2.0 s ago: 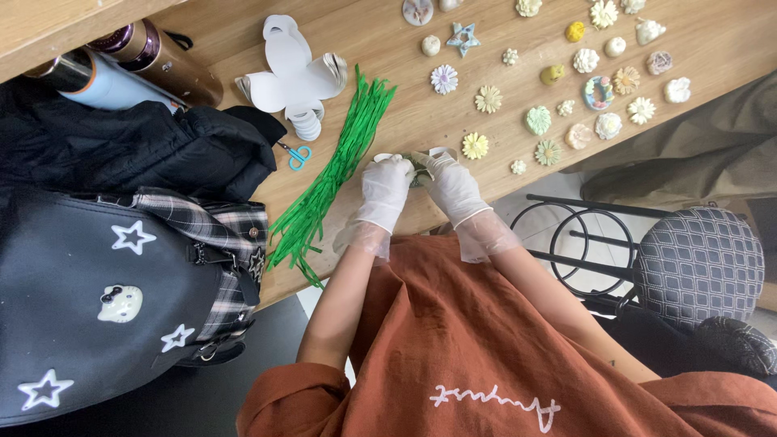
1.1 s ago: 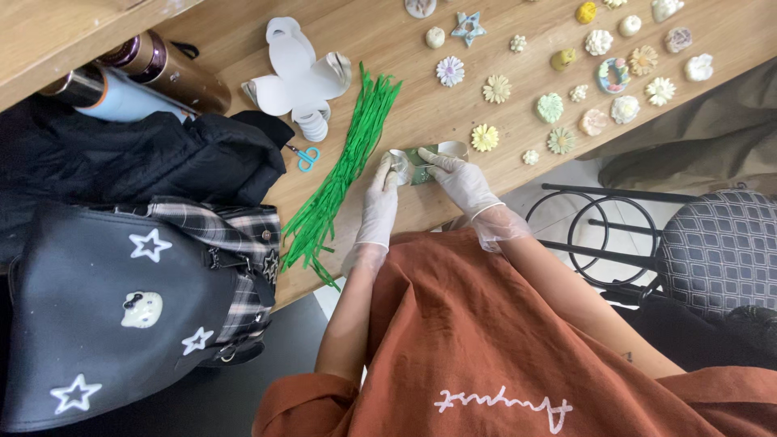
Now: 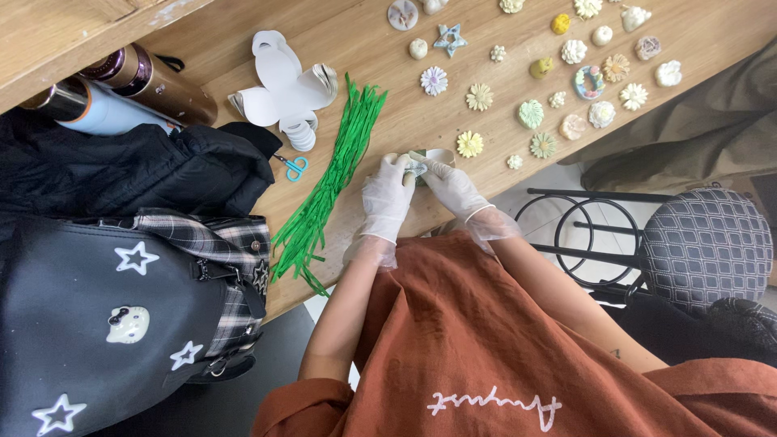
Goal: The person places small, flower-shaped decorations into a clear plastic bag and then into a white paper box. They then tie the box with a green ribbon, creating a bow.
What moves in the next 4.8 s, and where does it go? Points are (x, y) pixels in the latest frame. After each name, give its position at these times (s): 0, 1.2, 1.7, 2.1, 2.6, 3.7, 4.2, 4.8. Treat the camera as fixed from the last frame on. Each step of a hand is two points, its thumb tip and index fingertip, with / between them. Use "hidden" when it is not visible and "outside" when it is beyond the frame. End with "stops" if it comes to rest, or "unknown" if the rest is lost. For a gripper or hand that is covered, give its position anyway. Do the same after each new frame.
left hand: (412, 175)/(407, 158) (415, 173)/(412, 156) (419, 163)/(423, 158) (386, 196)/(374, 193) (387, 182)/(389, 168) (407, 173)/(396, 152) (410, 174)/(400, 151) (416, 171)/(403, 147)
right hand: (425, 176)/(416, 157) (426, 167)/(424, 150) (437, 206)/(430, 192) (428, 186)/(407, 170) (422, 179)/(420, 156) (423, 166)/(419, 157) (422, 169)/(416, 159) (427, 161)/(432, 152)

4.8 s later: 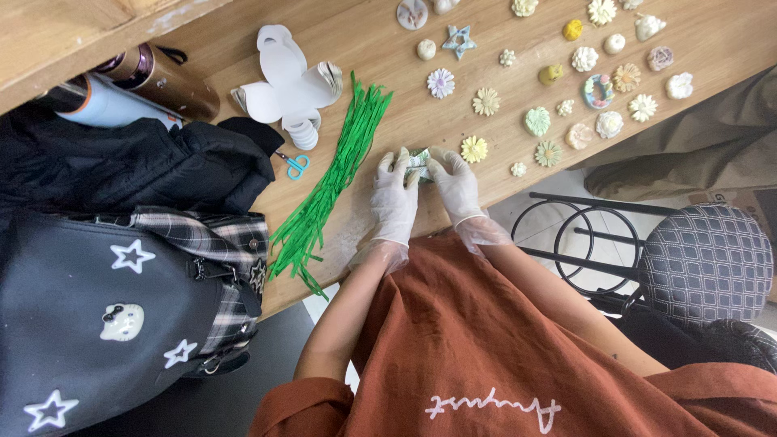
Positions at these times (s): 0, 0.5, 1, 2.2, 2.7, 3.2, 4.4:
green and white leaf-print paper box: (418, 165) (416, 164) (418, 162) (417, 155) (428, 178) (457, 156) outside
left hand: (417, 173)/(405, 147) (417, 172)/(411, 157) (416, 171)/(410, 154) (382, 176)/(392, 174) (404, 162)/(442, 158) (418, 142)/(448, 137) (380, 318)/(381, 290)
right hand: (429, 163)/(434, 154) (429, 166)/(441, 165) (425, 164)/(431, 165) (424, 163)/(428, 160) (447, 183)/(448, 180) (471, 156)/(471, 148) unknown

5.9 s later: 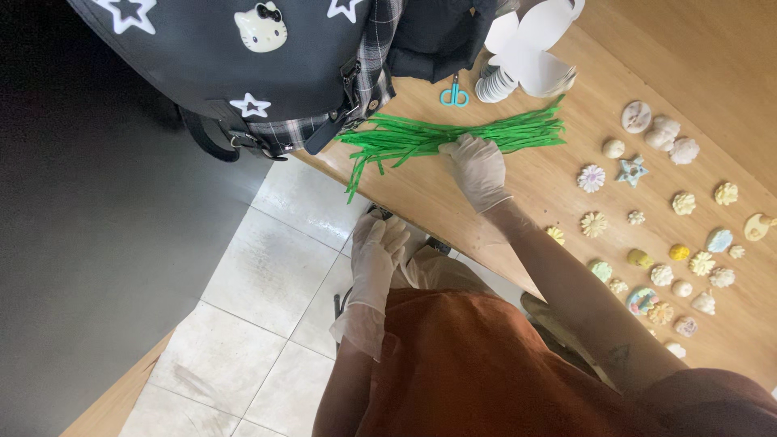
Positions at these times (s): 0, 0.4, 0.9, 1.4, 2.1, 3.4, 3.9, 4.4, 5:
single green ribbon: hidden (464, 143) (548, 118) (669, 164) outside outside outside outside outside
left hand: (377, 222)/(376, 215) (398, 200)/(408, 198) (460, 194)/(474, 186) (652, 161)/(664, 116) outside outside unknown
right hand: (446, 154)/(447, 149) (465, 152)/(464, 147) (561, 128)/(563, 110) (697, 177)/(712, 163) outside outside outside outside outside

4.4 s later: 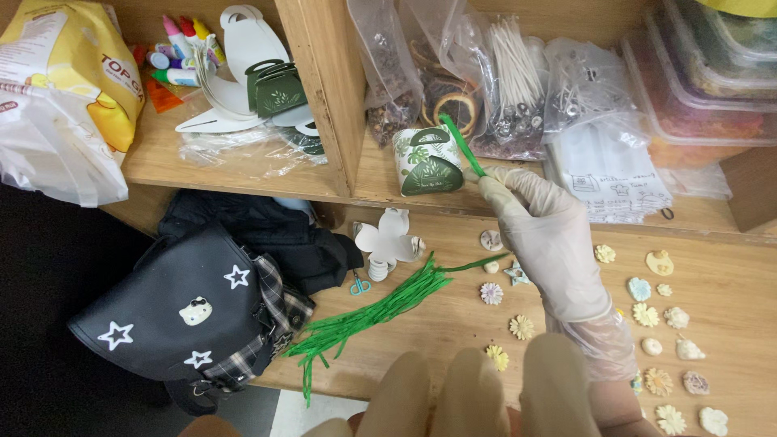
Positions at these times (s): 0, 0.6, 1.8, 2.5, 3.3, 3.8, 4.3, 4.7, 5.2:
green and white leaf-print paper box: (427, 161) (429, 154) (450, 174) (460, 183) (497, 193) (512, 183) (509, 184) (531, 188) (500, 185)
single green ribbon: (471, 160) (462, 173) (471, 149) (485, 163) (507, 150) (519, 126) (525, 95) (547, 74) (521, 70)
right hand: (484, 185)/(476, 176) (478, 194)/(461, 191) (490, 157)/(490, 161) (546, 186)/(528, 168) (542, 91)/(521, 83) (590, 12)/outside outside outside outside/(553, 14)

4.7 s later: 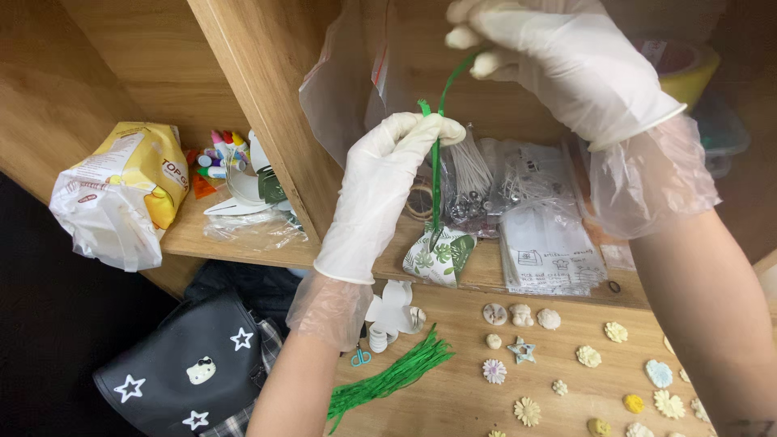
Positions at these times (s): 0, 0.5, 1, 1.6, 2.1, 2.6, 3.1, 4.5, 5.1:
green and white leaf-print paper box: (439, 255) (420, 254) (431, 257) (430, 253) (422, 242) (431, 251) (430, 256) (437, 256) (423, 249)
single green ribbon: (436, 176) (420, 175) (435, 173) (437, 171) (429, 178) (439, 187) (436, 190) (437, 190) (428, 186)
left hand: (436, 123)/(454, 127) (423, 124)/(435, 123) (449, 138)/(446, 133) (434, 117)/(425, 107) (405, 81)/(414, 99) (433, 100)/(421, 86) (448, 119)/(425, 113) (439, 141)/(446, 139) (428, 118)/(439, 125)
right hand: (486, 24)/(468, 15) (470, 94)/(461, 133) (441, 84)/(441, 110) (451, 76)/(456, 77) (475, 82)/(480, 89) (475, 93)/(479, 98) (469, 100)/(463, 99) (467, 128)/(446, 121) (461, 116)/(454, 119)

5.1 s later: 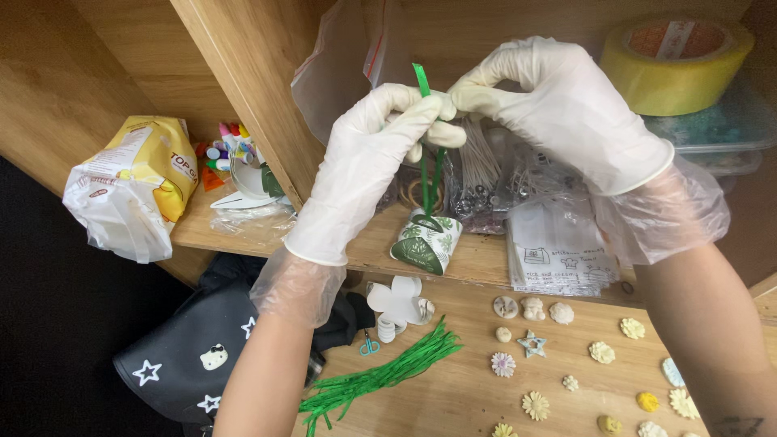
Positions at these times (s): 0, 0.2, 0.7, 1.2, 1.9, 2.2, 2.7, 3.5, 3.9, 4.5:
green and white leaf-print paper box: (426, 242) (430, 251) (428, 235) (438, 263) (441, 254) (438, 258) (451, 250) (441, 248) (444, 253) (461, 246)
single green ribbon: (431, 176) (430, 174) (428, 157) (428, 174) (436, 173) (431, 176) (442, 171) (438, 187) (445, 212) (466, 198)
left hand: (428, 104)/(441, 110) (428, 98)/(440, 106) (430, 97)/(440, 101) (432, 104)/(440, 120) (431, 101)/(442, 114) (435, 107)/(445, 116) (439, 102)/(456, 112) (450, 146)/(442, 137) (473, 173)/(465, 158) (393, 220)/(394, 226)
right hand: (464, 100)/(458, 103) (470, 93)/(464, 100) (483, 135)/(479, 136) (489, 129)/(480, 136) (488, 144)/(481, 147) (493, 152)/(489, 153) (474, 171)/(470, 169) (478, 131)/(452, 148) (471, 134)/(453, 138) (525, 120)/(514, 130)

